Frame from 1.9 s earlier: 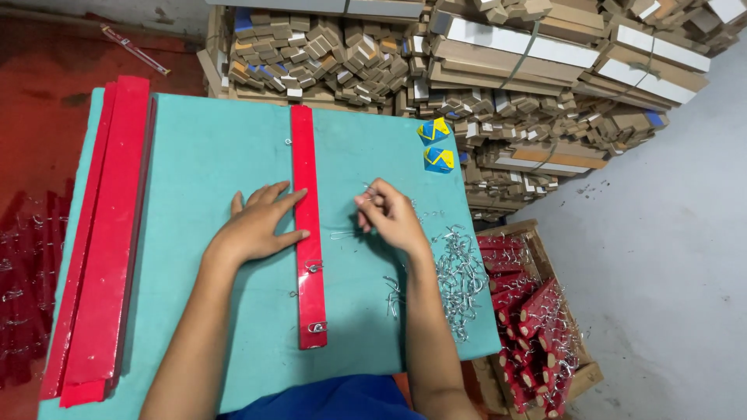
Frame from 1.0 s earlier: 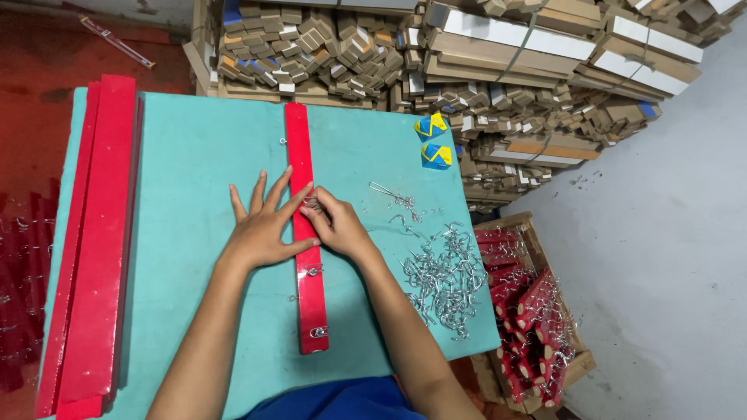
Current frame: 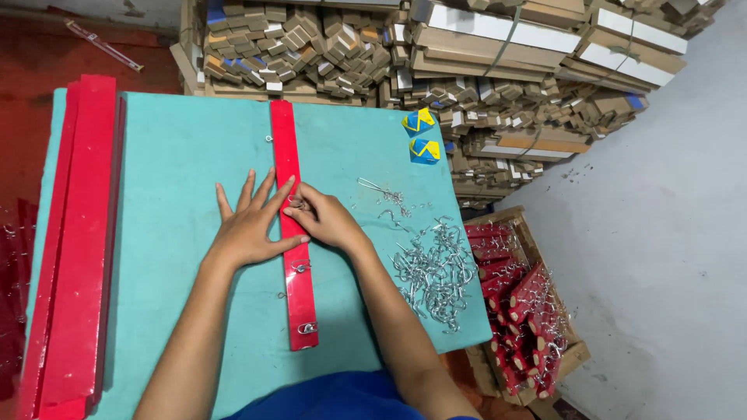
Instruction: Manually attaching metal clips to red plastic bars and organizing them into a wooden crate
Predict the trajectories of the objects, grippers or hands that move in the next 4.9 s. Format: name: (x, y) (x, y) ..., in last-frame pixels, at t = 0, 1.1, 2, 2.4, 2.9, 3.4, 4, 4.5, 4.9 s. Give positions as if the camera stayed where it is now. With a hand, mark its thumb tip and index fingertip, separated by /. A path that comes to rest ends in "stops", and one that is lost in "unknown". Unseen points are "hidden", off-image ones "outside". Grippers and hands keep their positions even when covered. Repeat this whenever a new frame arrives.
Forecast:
red bar: (293, 224) (297, 246) stops
metal hook: (295, 202) (304, 230) stops
metal hook: hidden (344, 181) (299, 169) (297, 174) (294, 175) (303, 173) stops
metal hook: hidden hidden hidden hidden hidden hidden (374, 290) (376, 250) (365, 187)
metal hook: hidden hidden hidden hidden hidden hidden (368, 280) (352, 269) (352, 269)
left hand: (301, 244)/(293, 180) (306, 256)/(294, 191) (306, 250)/(288, 180) (309, 250)/(282, 180) (310, 250)/(277, 183) (308, 253)/(277, 184) (308, 252)/(276, 182) (310, 255)/(278, 186) (311, 255)/(281, 186)
right hand: (289, 218)/(294, 207) (342, 191)/(345, 186) (294, 178)/(298, 176) (293, 182)/(296, 180) (301, 178)/(308, 163) (391, 272)/(399, 264) (367, 302)/(380, 283) (374, 254)/(376, 250) (356, 188)/(369, 173)

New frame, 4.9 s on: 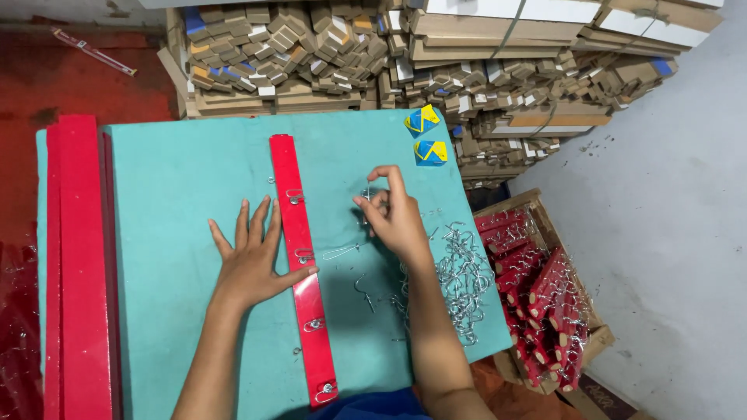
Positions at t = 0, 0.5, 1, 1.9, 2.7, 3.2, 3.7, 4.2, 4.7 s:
red bar: (302, 267) (306, 270) (311, 272) (313, 272) (313, 270) (312, 270) (310, 271) (319, 267) (321, 263)
metal hook: (366, 201) (316, 142) (311, 146) (306, 143) (304, 140) (305, 142) (303, 142) (321, 138) (321, 138)
left hand: (316, 275)/(279, 204) (319, 270)/(284, 203) (324, 275)/(292, 203) (326, 276)/(293, 203) (324, 275)/(292, 203) (327, 274)/(291, 203) (322, 274)/(291, 209) (329, 286)/(303, 204) (328, 264)/(306, 207)
right hand: (357, 202)/(370, 185) (303, 167)/(311, 130) (317, 138)/(306, 142) (309, 139)/(303, 145) (301, 145)/(289, 136) (298, 141)/(294, 121) (296, 141)/(292, 130) (316, 124)/(327, 107) (320, 128)/(335, 113)

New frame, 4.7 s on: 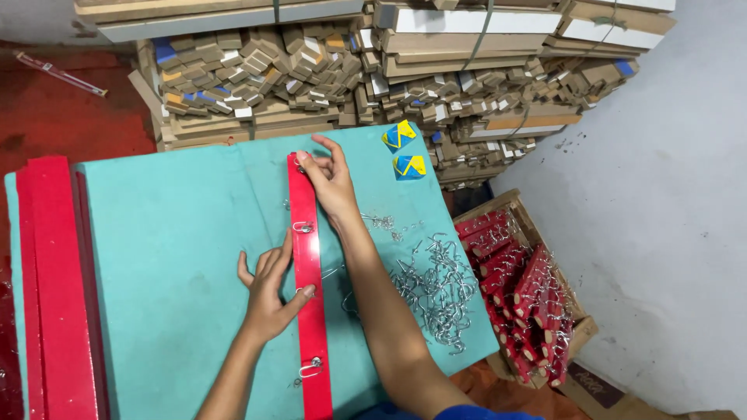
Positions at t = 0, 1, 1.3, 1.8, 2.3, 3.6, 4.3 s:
red bar: (308, 288) (432, 300) (515, 326) (594, 359) (581, 360) (573, 307) hidden
left hand: (315, 289)/(289, 234) (385, 398)/(387, 294) outside/(438, 334) (547, 405)/(541, 361) (574, 411)/(574, 368) (573, 321)/(580, 314) (158, 346)/(120, 328)
right hand: (298, 156)/(313, 139) (482, 258)/(470, 257) (590, 309)/(561, 291) (662, 348)/(633, 337) (596, 337)/(588, 335) (598, 285)/(595, 272) (388, 304)/(378, 304)

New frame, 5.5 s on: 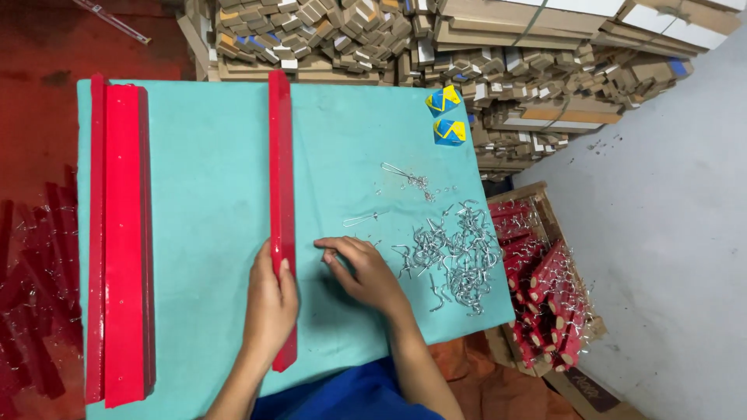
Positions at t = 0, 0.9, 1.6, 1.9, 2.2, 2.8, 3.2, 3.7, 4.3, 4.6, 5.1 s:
red bar: (282, 222) (318, 224) (342, 220) (349, 226) (348, 226) (348, 229) stops
small metal screw eye: hidden (397, 186) (390, 174) (372, 144) (367, 143) stops
left hand: (283, 267)/(271, 240) (331, 203)/(322, 169) (353, 201)/(344, 164) (360, 210)/(351, 171) stops
right hand: (326, 258)/(315, 246) (396, 187)/(397, 183) (391, 179)/(391, 173) (374, 146)/(374, 133) (370, 147)/(369, 143) (360, 152)/(364, 140) (357, 143)/(363, 143) (362, 145)/(363, 136) (358, 144)/(359, 137) (360, 141)/(366, 144) (357, 144)/(360, 138)

